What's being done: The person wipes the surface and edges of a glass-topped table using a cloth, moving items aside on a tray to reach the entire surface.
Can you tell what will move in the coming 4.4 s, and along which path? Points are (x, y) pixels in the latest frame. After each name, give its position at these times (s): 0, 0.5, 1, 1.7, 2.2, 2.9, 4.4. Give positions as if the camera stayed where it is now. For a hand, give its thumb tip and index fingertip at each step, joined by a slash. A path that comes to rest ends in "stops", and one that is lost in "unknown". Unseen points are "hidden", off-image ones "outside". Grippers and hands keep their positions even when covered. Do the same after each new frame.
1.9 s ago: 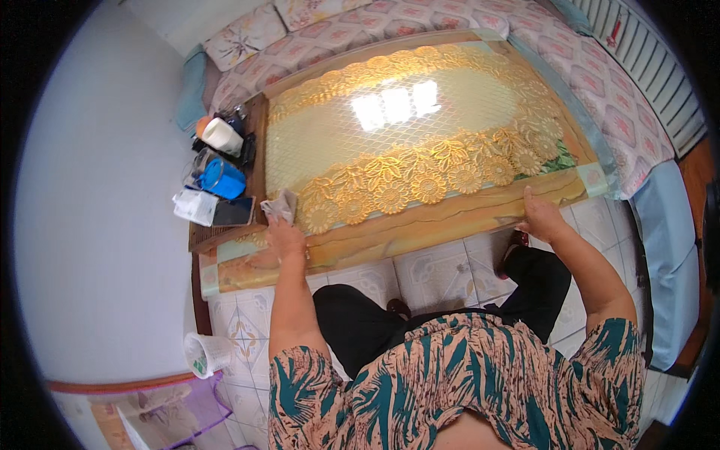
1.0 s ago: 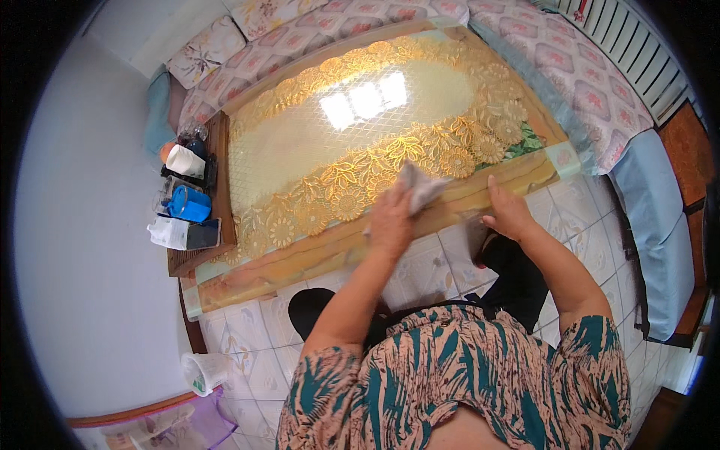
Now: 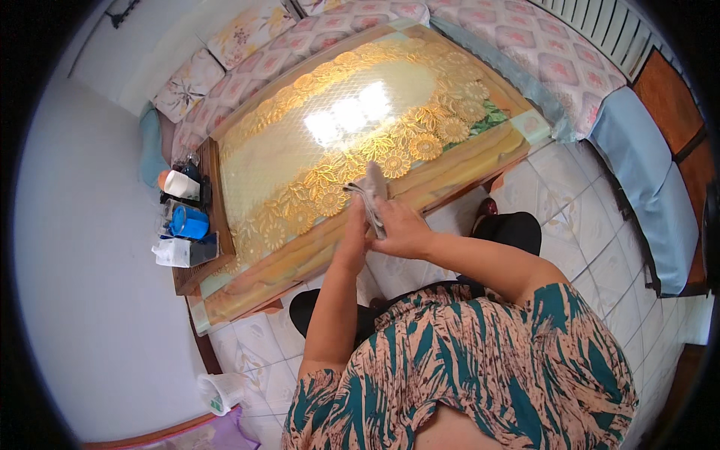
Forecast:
gray cleaning cloth: (370, 195) (408, 163) (451, 129) (554, 126) (372, 146) (397, 143) (459, 91)
left hand: (361, 200)/(369, 195) (337, 230)/(328, 219) (357, 195)/(344, 182) (373, 198)/(350, 186) (369, 205)/(347, 190) stops
right hand: (371, 242)/(377, 201) (435, 185)/(425, 173) (452, 162)/(444, 141) (551, 152)/(549, 130) (399, 170)/(383, 161) (416, 170)/(407, 158) (468, 117)/(462, 109)

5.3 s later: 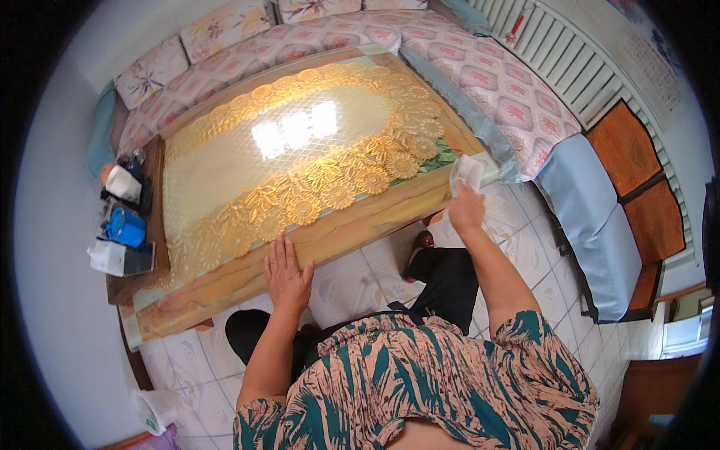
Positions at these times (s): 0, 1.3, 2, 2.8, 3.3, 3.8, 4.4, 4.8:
gray cleaning cloth: (467, 174) (254, 248) (142, 330) (205, 280) (182, 251) (188, 239) (379, 164) (170, 243)
left hand: (309, 263)/(286, 238) (263, 277)/(260, 253) (155, 350)/(147, 335) (220, 309)/(208, 286) (196, 274)/(182, 261) (200, 262)/(191, 244) (352, 191)/(362, 164) (178, 260)/(163, 249)
right hand: (449, 203)/(450, 181) (350, 252)/(347, 225) (362, 248)/(361, 232) (358, 247)/(353, 237) (415, 232)/(415, 206) (421, 229)/(418, 213) stops

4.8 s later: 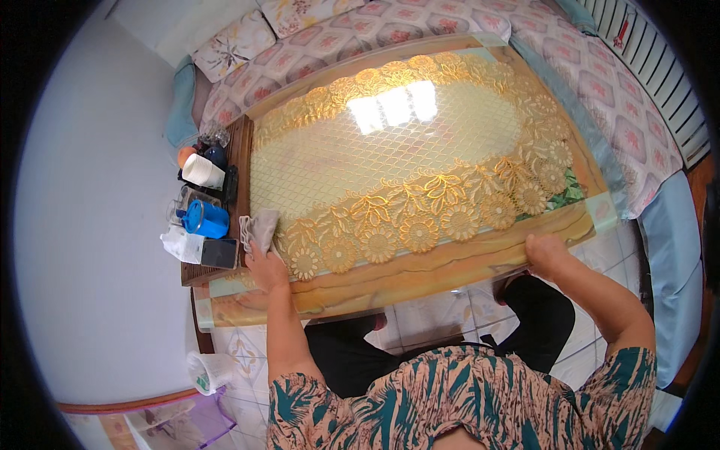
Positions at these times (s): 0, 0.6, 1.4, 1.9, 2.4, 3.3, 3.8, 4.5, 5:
gray cleaning cloth: (260, 231) (261, 170) (373, 188) (362, 280) (362, 280) (362, 280) (362, 280) (362, 272) (414, 258)
left hand: (267, 251)/(251, 237) (273, 182)/(268, 178) (363, 214)/(359, 197) (506, 353)/(524, 343) (519, 404)/(530, 388) (529, 414)/(526, 388) (520, 403)/(523, 383) (395, 291)/(384, 261) (418, 292)/(410, 265)
right hand: (532, 262)/(533, 251) (535, 268)/(536, 262) (521, 251)/(522, 245) (439, 291)/(439, 273) (475, 405)/(469, 383) (492, 416)/(484, 396) (493, 412)/(482, 393) (451, 333)/(453, 326) (418, 284)/(431, 248)

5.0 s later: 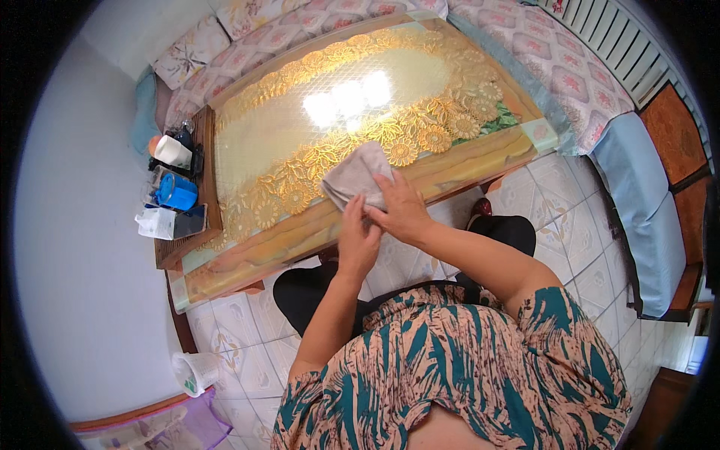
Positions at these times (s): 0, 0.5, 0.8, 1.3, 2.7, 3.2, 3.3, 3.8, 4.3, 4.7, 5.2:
gray cleaning cloth: (357, 178) (363, 168) (456, 130) (363, 142) (325, 139) (495, 79) (521, 96) (456, 158) (543, 147) (390, 170) (515, 118)
left hand: (371, 222)/(359, 199) (322, 232)/(313, 215) (343, 190)/(330, 171) (345, 188)/(327, 174) (339, 196)/(321, 180) (343, 198)/(322, 179) (342, 198)/(321, 180) (344, 185)/(324, 172) (330, 230)/(310, 210) (387, 224)/(356, 183) unknown
right hand: (369, 212)/(376, 179) (380, 198)/(368, 186) (469, 165)/(461, 150) (387, 167)/(379, 157) (348, 157)/(336, 151) (507, 106)/(504, 95) (530, 125)/(529, 114) (467, 193)/(465, 177) (541, 169)/(540, 160) (410, 190)/(402, 179) (529, 143)/(527, 136)

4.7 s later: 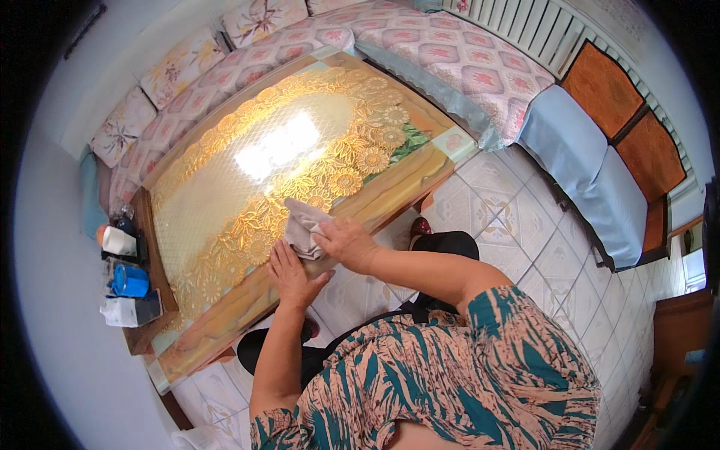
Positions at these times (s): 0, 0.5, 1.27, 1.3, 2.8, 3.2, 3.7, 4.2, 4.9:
gray cleaning cloth: (305, 227) (425, 137) (358, 182) (345, 193) (237, 274) (184, 337) (156, 373) (174, 356) (191, 288)
right hand: (333, 238)/(323, 229) (445, 154)/(442, 147) (374, 213)/(366, 188) (362, 222)/(354, 198) (369, 245)/(368, 226) (374, 237)/(372, 211) (383, 241)/(381, 218) (376, 244)/(377, 227) (401, 218)/(402, 192)

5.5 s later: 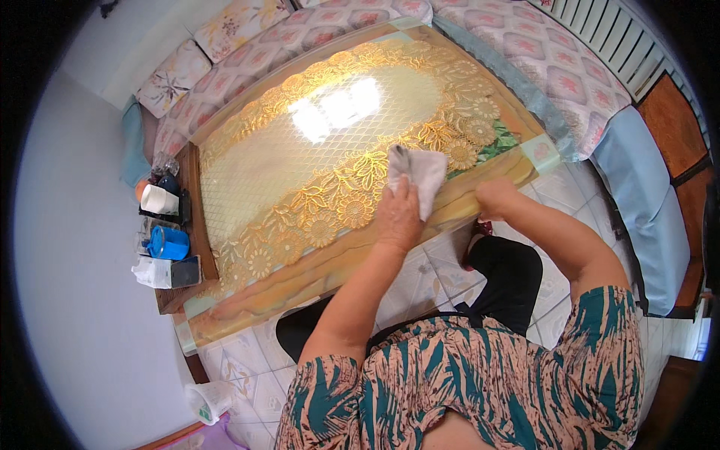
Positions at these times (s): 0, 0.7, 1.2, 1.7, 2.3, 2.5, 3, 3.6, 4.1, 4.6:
gray cleaning cloth: (416, 175) (298, 262) (312, 195) (434, 151) (273, 240) (327, 231) (386, 201) (514, 160) (380, 181) (503, 114)
left hand: (408, 211)/(407, 184) (313, 295)/(303, 275) (316, 228)/(309, 207) (418, 186)/(421, 161) (288, 272)/(277, 255) (337, 268)/(330, 244) (395, 262)/(373, 224) (371, 218)/(360, 194) (379, 208)/(362, 189) (380, 213)/(361, 193)
right hand: (485, 222)/(488, 206) (481, 220)/(483, 202) (480, 220)/(482, 207) (479, 216)/(477, 206) (476, 217)/(477, 203) (462, 223)/(469, 203) (394, 241)/(402, 194) (515, 193)/(514, 171) (402, 207)/(391, 185) (506, 143)/(504, 123)

